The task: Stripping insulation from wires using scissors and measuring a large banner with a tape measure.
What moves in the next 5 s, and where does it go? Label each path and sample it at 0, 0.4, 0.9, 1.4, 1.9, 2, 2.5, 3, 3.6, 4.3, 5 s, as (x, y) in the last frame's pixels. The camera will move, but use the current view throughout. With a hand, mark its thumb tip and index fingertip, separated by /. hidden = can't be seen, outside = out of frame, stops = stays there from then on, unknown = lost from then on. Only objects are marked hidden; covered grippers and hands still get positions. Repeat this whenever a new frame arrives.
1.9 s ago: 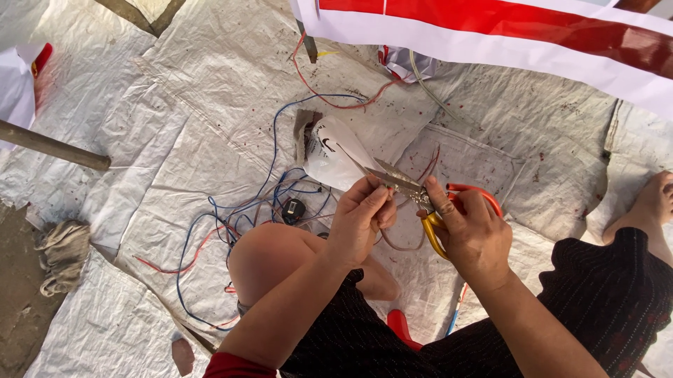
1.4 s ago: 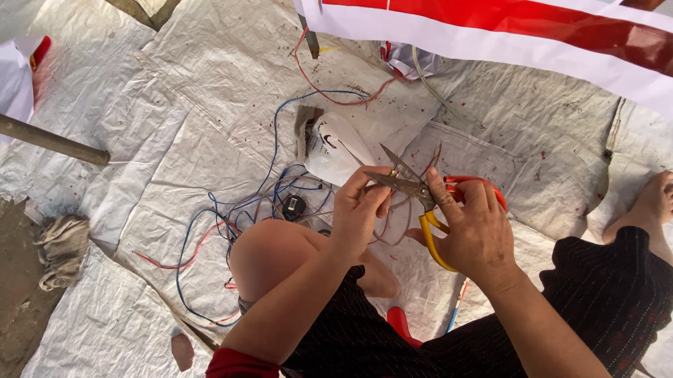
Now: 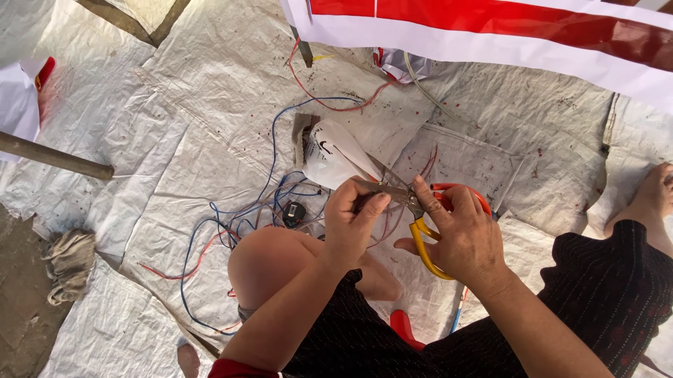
scissors with yellow and orange handles: (414, 201) (428, 197) (418, 201) (423, 205) (467, 193) (464, 195) (460, 215) (459, 210) (462, 222) (444, 230) (435, 231)
grey insulated wire: (382, 185) (384, 183) (385, 189) (387, 189) (417, 214) (420, 220) (417, 213) (413, 207) (403, 205) (405, 216) (370, 222)
left hand: (387, 195)/(379, 200) (380, 189)/(383, 190) (382, 197)/(383, 189) (381, 194)/(381, 186) (412, 216)/(415, 214) (417, 221)/(418, 219) (415, 209)/(406, 208) (418, 223)/(416, 222) (397, 217)/(395, 217) (398, 217)/(406, 229) (385, 249)/(387, 223)
right hand: (399, 239)/(415, 176) (401, 240)/(429, 170) (415, 226)/(420, 179) (416, 224)/(421, 182) (434, 217)/(449, 166) (433, 218)/(446, 171) (430, 229)/(446, 184) (423, 228)/(448, 180) (444, 265)/(449, 189) (432, 251)/(435, 203) (424, 247)/(435, 204)

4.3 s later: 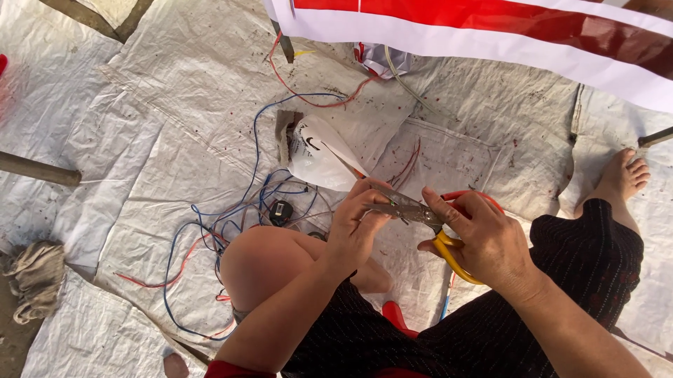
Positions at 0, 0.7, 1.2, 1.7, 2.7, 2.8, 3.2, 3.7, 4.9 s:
scissors with yellow and orange handles: (431, 217) (428, 219) (397, 170) (400, 187) (405, 209) (398, 210) (387, 212) (382, 209) (331, 186)
grey insulated wire: (392, 206) (356, 214) hidden hidden (118, 244) (141, 240) (234, 248) stops
black and orange tape measure: (280, 213) (280, 213) (280, 213) (280, 213) (280, 213) (280, 213) (280, 213) (280, 213) (237, 206)
grey cloth rag: (284, 130) (284, 130) (284, 130) (284, 130) (284, 130) (284, 130) (284, 130) (272, 146) (344, 230)
left hand: (387, 207)/(395, 218) (374, 239)/(374, 214) unknown
right hand: (420, 239)/(422, 191) (412, 235)/(421, 192) (364, 194)/(361, 172) (364, 217)/(364, 194) (390, 226)/(411, 199) (383, 225)/(405, 198) (384, 229)/(396, 204) (383, 219)/(386, 206) (325, 185)/(307, 197)

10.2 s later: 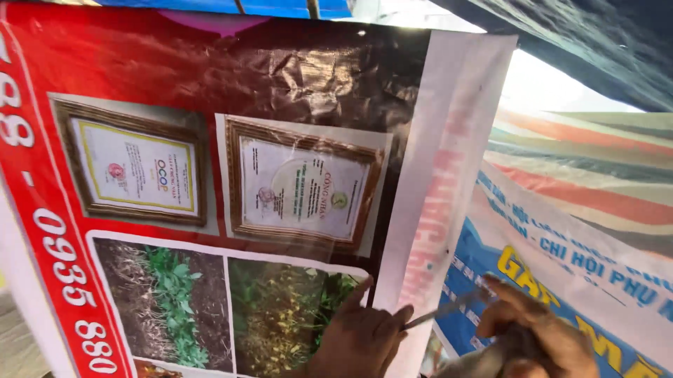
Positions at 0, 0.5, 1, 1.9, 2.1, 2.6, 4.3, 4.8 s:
black and orange tape measure: (381, 328) (353, 202) (378, 12) (401, 45) (397, 55) (382, 36) outside outside
grey cloth rag: (489, 359) (538, 238) (500, 157) (450, 50) (446, 55) (440, 53) hidden (433, 70)
left hand: (399, 332)/(404, 311) (414, 188)/(430, 159) (426, 24)/(448, 12) outside (512, 6)/outside outside outside outside
right hand: (517, 321)/(484, 290) (568, 180)/(560, 153) unknown

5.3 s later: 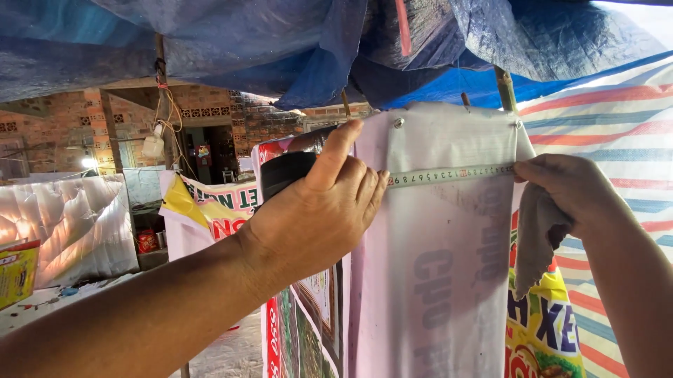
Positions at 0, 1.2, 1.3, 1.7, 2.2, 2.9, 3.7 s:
black and orange tape measure: (291, 178) (250, 273) (249, 275) (311, 313) outside outside outside
grey cloth rag: (538, 233) (522, 283) (522, 285) (516, 318) outside outside outside
left hand: (353, 194)/(380, 160) (302, 267)/(307, 253) (302, 269)/(306, 255) (295, 324)/(310, 291) (288, 358)/(289, 353) outside outside
right hand: (525, 168)/(521, 177) (499, 218)/(500, 226) (499, 220)/(499, 227) (509, 253)/(509, 251) (543, 364)/(547, 332) outside outside

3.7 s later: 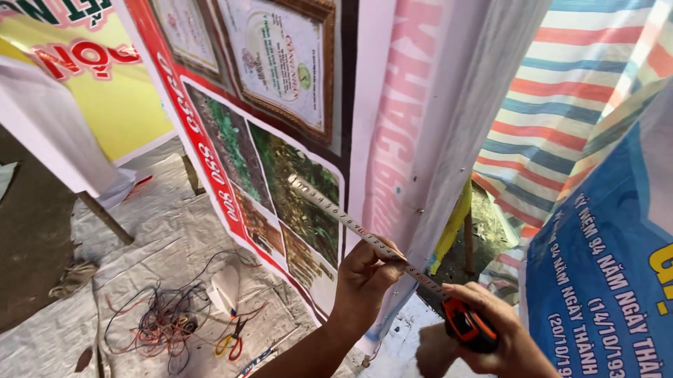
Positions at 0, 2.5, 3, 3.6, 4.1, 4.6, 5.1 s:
black and orange tape measure: (468, 323) (543, 302) (461, 288) (406, 213) (423, 283) (416, 215) (414, 280)
grey cloth rag: (436, 350) (638, 253) (597, 174) (537, 153) (531, 155) (524, 164) (517, 172)
left hand: (395, 273)/(400, 264) (511, 317)/(515, 302) (443, 273)/(461, 258) (459, 185)/(445, 201) (459, 195)/(443, 215) (458, 199)/(461, 209) (450, 190)/(450, 210)
right hand: (460, 352)/(443, 290) (610, 193)/(595, 174) (608, 73)/(601, 36) (557, 108)/(545, 93) (544, 111)/(536, 102) (540, 118)/(542, 106) (528, 126)/(531, 116)

